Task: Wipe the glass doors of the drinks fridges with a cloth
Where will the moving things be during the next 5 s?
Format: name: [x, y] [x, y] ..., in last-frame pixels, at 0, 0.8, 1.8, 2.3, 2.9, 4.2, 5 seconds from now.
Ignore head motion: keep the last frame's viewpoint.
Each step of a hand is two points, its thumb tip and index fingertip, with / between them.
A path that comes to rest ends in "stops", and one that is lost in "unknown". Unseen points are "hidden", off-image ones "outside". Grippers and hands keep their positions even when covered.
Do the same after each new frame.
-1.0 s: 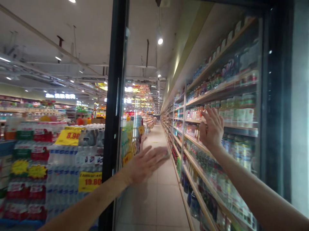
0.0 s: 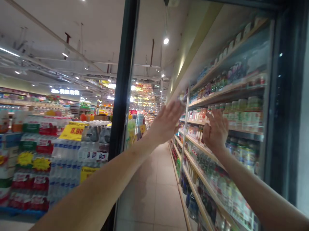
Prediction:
crumpled off-white cloth: [174, 110] [188, 114] [167, 110] [203, 110] [245, 109] [181, 132] [230, 139]
left hand: [177, 121]/[182, 104] [183, 117]/[194, 106] [163, 123]/[157, 103] [157, 121]/[157, 106] [156, 120]/[156, 107] [160, 135]/[159, 121] [161, 141]/[162, 128]
right hand: [206, 125]/[205, 114] [206, 125]/[205, 114] [162, 118]/[161, 104] unknown

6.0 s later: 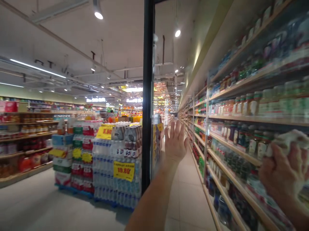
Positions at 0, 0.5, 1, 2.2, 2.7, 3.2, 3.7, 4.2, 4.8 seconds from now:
crumpled off-white cloth: [268, 145] [257, 149] outside [211, 173] [216, 166] [239, 165] [221, 160] [217, 162] [218, 162]
left hand: [187, 138]/[184, 124] [187, 160]/[188, 148] [185, 158]/[188, 146] [185, 157]/[188, 147] [185, 157]/[188, 147] [185, 157]/[188, 147] stops

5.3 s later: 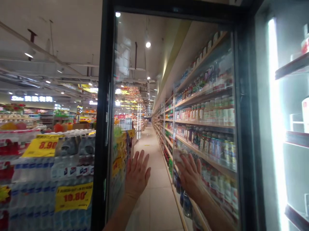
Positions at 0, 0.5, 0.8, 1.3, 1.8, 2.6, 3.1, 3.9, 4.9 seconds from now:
crumpled off-white cloth: [181, 157] [176, 157] [223, 143] [210, 139] [231, 141] [182, 147] [168, 149] [213, 130] [200, 127]
left hand: [148, 166]/[148, 154] [148, 166]/[148, 154] [148, 166]/[149, 154] [147, 166]/[148, 154] [147, 167]/[149, 155] [149, 170]/[149, 157] [148, 167]/[149, 155] [146, 167]/[148, 155] [139, 139]/[133, 124]
right hand: [184, 171]/[178, 161] [182, 169]/[176, 161] [210, 154]/[212, 143] [200, 153]/[201, 142] [218, 148]/[222, 137] [183, 157]/[178, 149] [175, 158]/[168, 151] [206, 142]/[207, 131] [196, 141]/[193, 131]

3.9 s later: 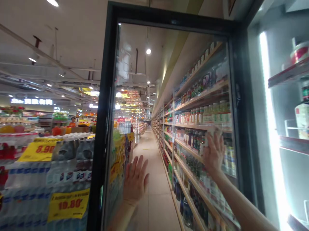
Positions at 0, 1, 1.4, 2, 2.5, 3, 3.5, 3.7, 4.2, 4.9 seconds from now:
crumpled off-white cloth: [211, 135] [198, 132] [170, 144] [172, 136] [172, 129] [179, 115] [198, 104] [151, 127] [158, 116] [163, 123]
left hand: [145, 173]/[147, 160] [138, 144]/[133, 129] [139, 143]/[133, 129] [138, 143]/[132, 130] [138, 143]/[133, 129] [138, 143]/[132, 129] [138, 144]/[133, 131] [138, 144]/[133, 130] [134, 145]/[133, 133] [143, 139]/[143, 127]
right hand: [205, 147]/[206, 136] [195, 146]/[192, 135] [180, 154]/[172, 145] [177, 149]/[170, 141] [178, 139]/[172, 129] [180, 129]/[176, 120] [192, 116]/[190, 107] [160, 136]/[152, 131] [164, 130]/[156, 123] [164, 135]/[162, 121]

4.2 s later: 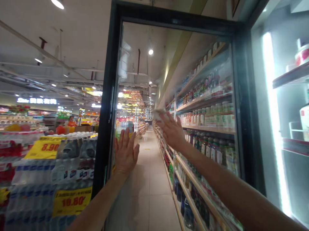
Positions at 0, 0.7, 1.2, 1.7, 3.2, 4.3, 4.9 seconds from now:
crumpled off-white cloth: [161, 117] [166, 124] [145, 111] [163, 131] [144, 109] [149, 132] [145, 166]
left hand: [137, 145]/[135, 133] [146, 139]/[146, 127] [151, 117]/[153, 109] [173, 138]/[178, 127] [157, 118]/[157, 106] [158, 144]/[161, 131] [146, 174]/[155, 163]
right hand: [166, 131]/[158, 124] [166, 136]/[165, 121] [181, 136]/[184, 122] [185, 136]/[188, 123] [187, 137]/[185, 125] stops

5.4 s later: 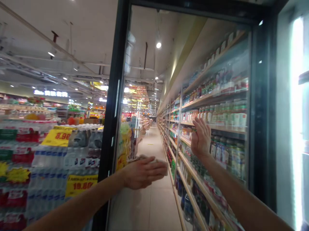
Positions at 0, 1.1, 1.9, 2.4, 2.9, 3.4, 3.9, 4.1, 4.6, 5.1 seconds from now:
crumpled off-white cloth: [152, 165] [141, 107] [161, 139] [161, 150] [161, 140] [168, 125] [172, 120] [137, 102] [143, 112] [140, 119]
left hand: [152, 175]/[164, 167] [158, 118]/[158, 105] [168, 145]/[175, 134] [168, 159]/[174, 148] [169, 148]/[175, 137] [175, 132]/[180, 120] [177, 126]/[182, 114] [152, 108]/[149, 95] [156, 121]/[156, 109] [153, 127]/[152, 114]

